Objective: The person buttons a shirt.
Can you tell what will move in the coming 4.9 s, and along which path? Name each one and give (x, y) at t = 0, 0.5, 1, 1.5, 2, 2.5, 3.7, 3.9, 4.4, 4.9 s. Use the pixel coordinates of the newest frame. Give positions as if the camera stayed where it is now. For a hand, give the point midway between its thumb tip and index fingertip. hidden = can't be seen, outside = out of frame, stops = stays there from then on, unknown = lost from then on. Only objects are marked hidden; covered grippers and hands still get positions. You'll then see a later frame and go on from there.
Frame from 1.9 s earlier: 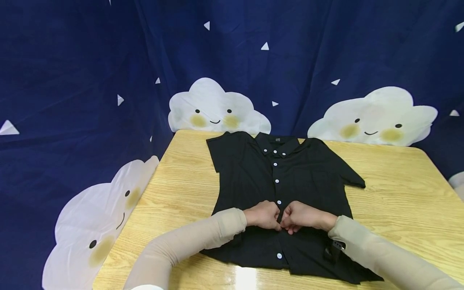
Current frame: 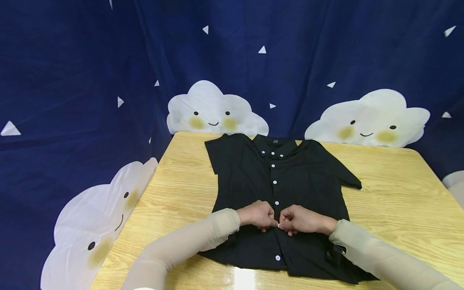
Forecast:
left hand: (275, 226) (273, 231) (274, 241) (274, 242) (275, 244) (276, 253) (279, 264) (279, 261) (283, 253) (284, 256)
right hand: (283, 228) (285, 229) (287, 239) (287, 251) (289, 252) (296, 260) (296, 260) (297, 258) stops

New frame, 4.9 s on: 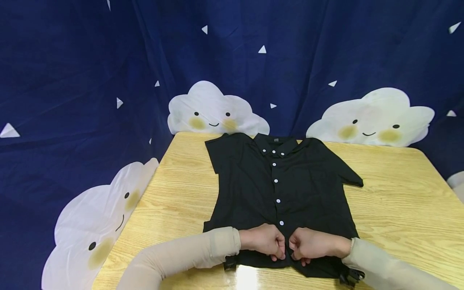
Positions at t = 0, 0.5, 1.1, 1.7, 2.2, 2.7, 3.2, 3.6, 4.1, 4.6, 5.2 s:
right hand: (297, 256) (290, 258) (288, 258) (289, 255) (287, 259) stops

